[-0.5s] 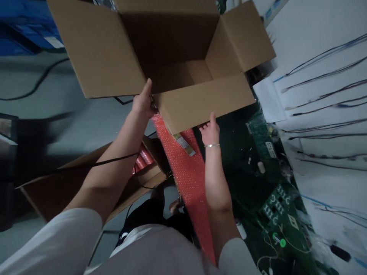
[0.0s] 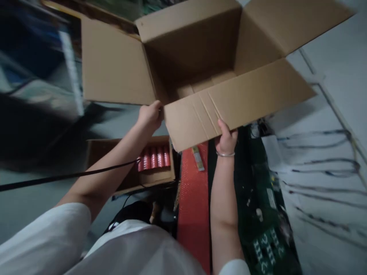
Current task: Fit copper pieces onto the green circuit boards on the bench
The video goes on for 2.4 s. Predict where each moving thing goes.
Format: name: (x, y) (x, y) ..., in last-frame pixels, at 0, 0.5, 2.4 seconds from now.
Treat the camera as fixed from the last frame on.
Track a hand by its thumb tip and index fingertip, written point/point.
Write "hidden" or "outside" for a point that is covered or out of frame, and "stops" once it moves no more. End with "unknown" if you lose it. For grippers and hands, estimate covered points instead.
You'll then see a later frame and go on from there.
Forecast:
empty brown cardboard box: (198, 73) (147, 27) hidden
left hand: (165, 102)/(161, 101) (42, 116)/(40, 112) unknown

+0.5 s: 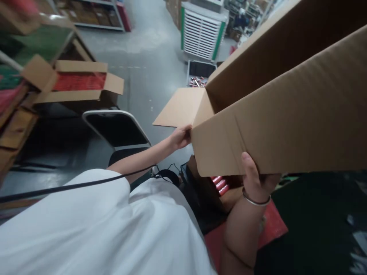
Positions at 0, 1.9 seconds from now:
empty brown cardboard box: (275, 107) (107, 29)
left hand: (195, 130)/(196, 128) (102, 36)/(104, 41)

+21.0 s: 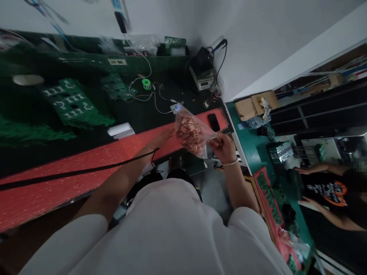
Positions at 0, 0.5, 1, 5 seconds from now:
clear bag of copper pieces: (191, 133) (190, 135) (179, 136) (171, 136)
left hand: (174, 127)/(180, 130) (183, 128)/(182, 129) (179, 127)/(177, 125) (163, 139)/(161, 140)
right hand: (217, 133)/(223, 143) (206, 141)/(208, 144) (179, 132)/(180, 132) (171, 125)/(174, 127)

